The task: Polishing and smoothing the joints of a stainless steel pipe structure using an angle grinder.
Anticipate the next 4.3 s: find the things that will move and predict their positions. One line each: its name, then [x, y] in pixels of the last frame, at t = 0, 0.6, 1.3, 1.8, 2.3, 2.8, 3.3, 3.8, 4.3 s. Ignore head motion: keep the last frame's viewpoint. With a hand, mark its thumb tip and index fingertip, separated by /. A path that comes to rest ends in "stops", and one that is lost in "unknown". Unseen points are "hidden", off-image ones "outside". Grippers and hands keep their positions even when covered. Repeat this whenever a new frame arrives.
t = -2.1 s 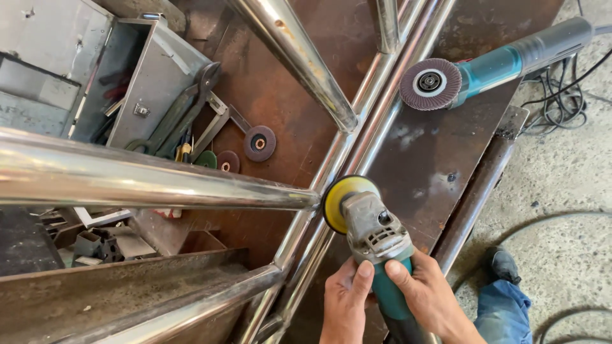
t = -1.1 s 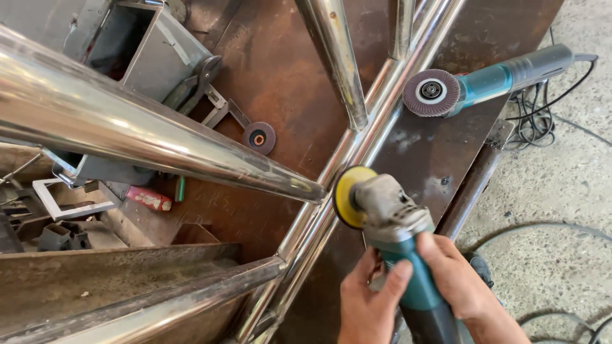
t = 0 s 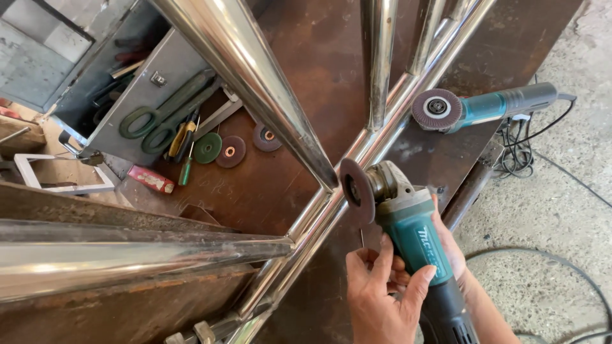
teal angle grinder with yellow-backed disc: [413, 237] [410, 242] [388, 257] [379, 258] [379, 260] [375, 264] [364, 273] [376, 262] [382, 252]
left hand: [428, 271]/[394, 240] [420, 269]/[390, 242] [394, 269]/[382, 258] [380, 268]/[366, 255] [376, 269]/[372, 255] [372, 275]/[362, 259] [359, 285]/[349, 269] [376, 274]/[367, 259] [372, 263]/[375, 249]
right hand: [438, 199]/[388, 233] [440, 210]/[387, 229] [406, 242]/[378, 261] [393, 243]/[369, 256] [387, 249]/[369, 254] [384, 252]/[364, 258] [374, 258]/[354, 262] [386, 253]/[366, 257] [383, 246]/[369, 241]

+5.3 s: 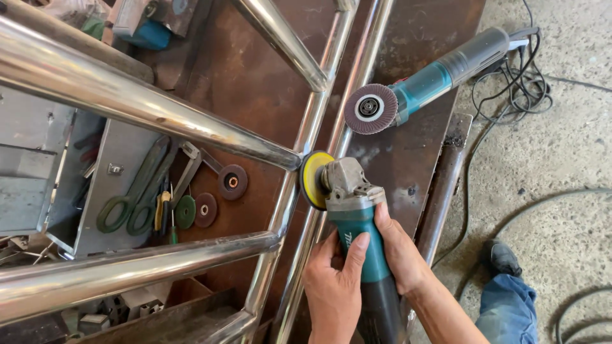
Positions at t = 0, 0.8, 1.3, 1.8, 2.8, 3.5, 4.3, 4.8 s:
teal angle grinder with yellow-backed disc: [359, 234] [354, 253] [355, 250] [363, 243] [372, 229] [375, 190] [379, 196] [374, 219]
left hand: [367, 240]/[349, 230] [350, 270]/[345, 251] [350, 273]/[348, 253] [362, 265]/[357, 248] [362, 242]/[364, 227] [355, 204]/[378, 195] [360, 209]/[381, 195] [367, 228]/[367, 218]
right hand: [384, 207]/[352, 223] [363, 239]/[351, 251] [358, 238]/[344, 249] [375, 218]/[364, 242] [377, 217]/[367, 227] [362, 187]/[372, 180] [371, 191]/[375, 183] [379, 201]/[370, 215]

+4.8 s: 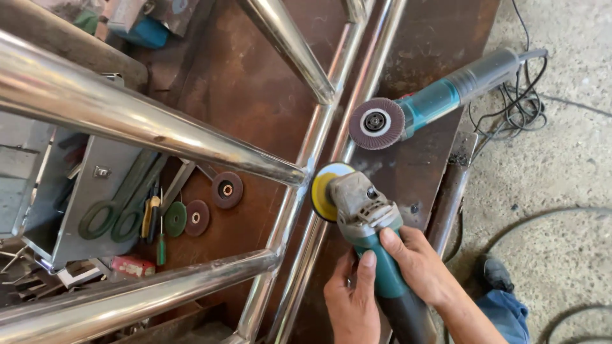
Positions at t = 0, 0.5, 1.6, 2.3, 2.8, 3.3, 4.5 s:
teal angle grinder with yellow-backed disc: [377, 250] [379, 240] [368, 269] [363, 280] [403, 280] [388, 266] [381, 284]
left hand: [371, 261]/[369, 248] [369, 254]/[367, 239] [368, 281]/[354, 265] [363, 291]/[352, 281] [424, 332]/[379, 306] [398, 301]/[383, 288] [388, 331]/[364, 296]
right hand: [383, 233]/[371, 243] [383, 230]/[373, 237] [382, 251]/[359, 260] [375, 256]/[357, 268] [420, 232]/[378, 290] [388, 205]/[360, 270] [391, 217]/[354, 285]

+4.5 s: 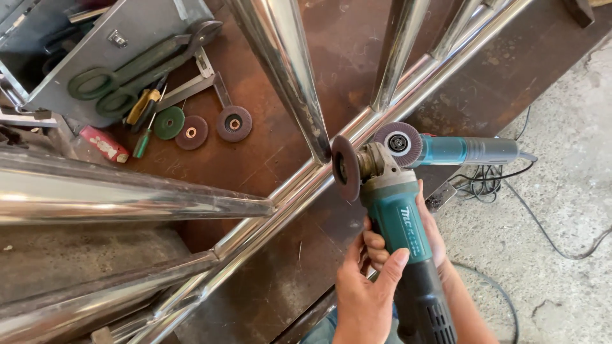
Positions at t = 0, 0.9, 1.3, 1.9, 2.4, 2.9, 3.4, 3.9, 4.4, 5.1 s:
teal angle grinder with yellow-backed disc: [400, 227] [373, 241] [365, 237] [364, 249] [377, 241] [374, 241] [365, 249] [362, 246] [362, 249] [372, 238]
left hand: [404, 258]/[378, 232] [367, 271]/[356, 255] [353, 273]/[339, 243] [348, 282]/[339, 257] [365, 267]/[357, 245] [356, 263]/[349, 240] [349, 280]/[337, 246] [344, 276]/[328, 242] [346, 267]/[337, 243] [370, 243]/[365, 231]
right hand: [425, 183]/[372, 221] [401, 213]/[344, 234] [395, 218]/[335, 229] [399, 241]/[341, 239] [419, 218]/[357, 224] [414, 220]/[351, 220] [406, 239]/[345, 234] [404, 235]/[341, 229] [405, 237]/[359, 230] [387, 223]/[363, 240]

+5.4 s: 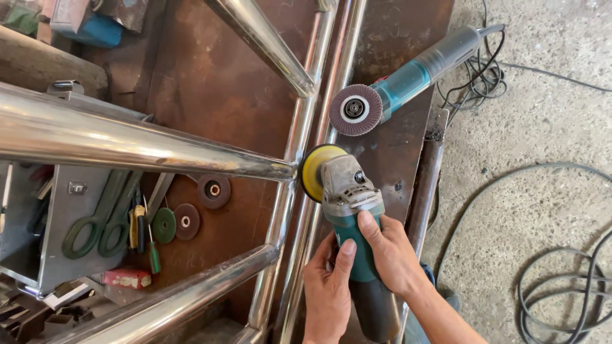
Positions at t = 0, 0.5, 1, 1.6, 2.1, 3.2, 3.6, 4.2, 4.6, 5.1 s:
teal angle grinder with yellow-backed disc: [358, 234] [357, 229] [373, 243] [371, 238] [378, 228] [366, 255] [348, 250] [345, 250] [348, 249] [352, 245]
left hand: [351, 246]/[353, 229] [347, 239]/[351, 220] [388, 271]/[351, 242] [388, 278]/[345, 244] [394, 262]/[351, 230] [374, 283]/[352, 259] [354, 273]/[334, 254] [345, 270]/[334, 249] [348, 270]/[336, 246] [353, 260]/[344, 243]
right hand: [362, 215]/[357, 237] [358, 212]/[354, 226] [403, 208]/[356, 225] [402, 197]/[345, 227] [407, 177]/[356, 208] [399, 230]/[355, 236] [373, 228]/[341, 242] [365, 228]/[337, 248] [370, 227]/[338, 243] [370, 221]/[345, 245]

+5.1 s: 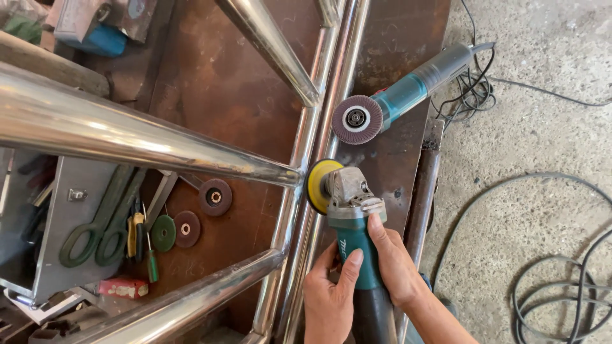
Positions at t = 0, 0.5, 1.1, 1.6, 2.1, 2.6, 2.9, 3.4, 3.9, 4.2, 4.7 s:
teal angle grinder with yellow-backed disc: [358, 244] [359, 235] [356, 256] [354, 267] [368, 271] [372, 254] [372, 244] [364, 240] [364, 233] [363, 231] [398, 216]
left hand: [360, 257]/[349, 242] [352, 254]/[352, 231] [365, 279]/[344, 261] [367, 294]/[344, 272] [357, 299]/[365, 275] [360, 269]/[368, 256] [367, 250]/[368, 246] [357, 250]/[363, 241] [357, 241]/[362, 231] [353, 240]/[362, 227] [418, 244]/[376, 226]
right hand: [375, 219]/[350, 244] [365, 218]/[357, 239] [374, 229]/[345, 257] [372, 242]/[347, 267] [364, 268]/[356, 264] [370, 248]/[362, 245] [373, 238]/[364, 242] [366, 243]/[360, 239] [367, 235]/[360, 230] [365, 237]/[363, 226] [420, 167]/[386, 203]

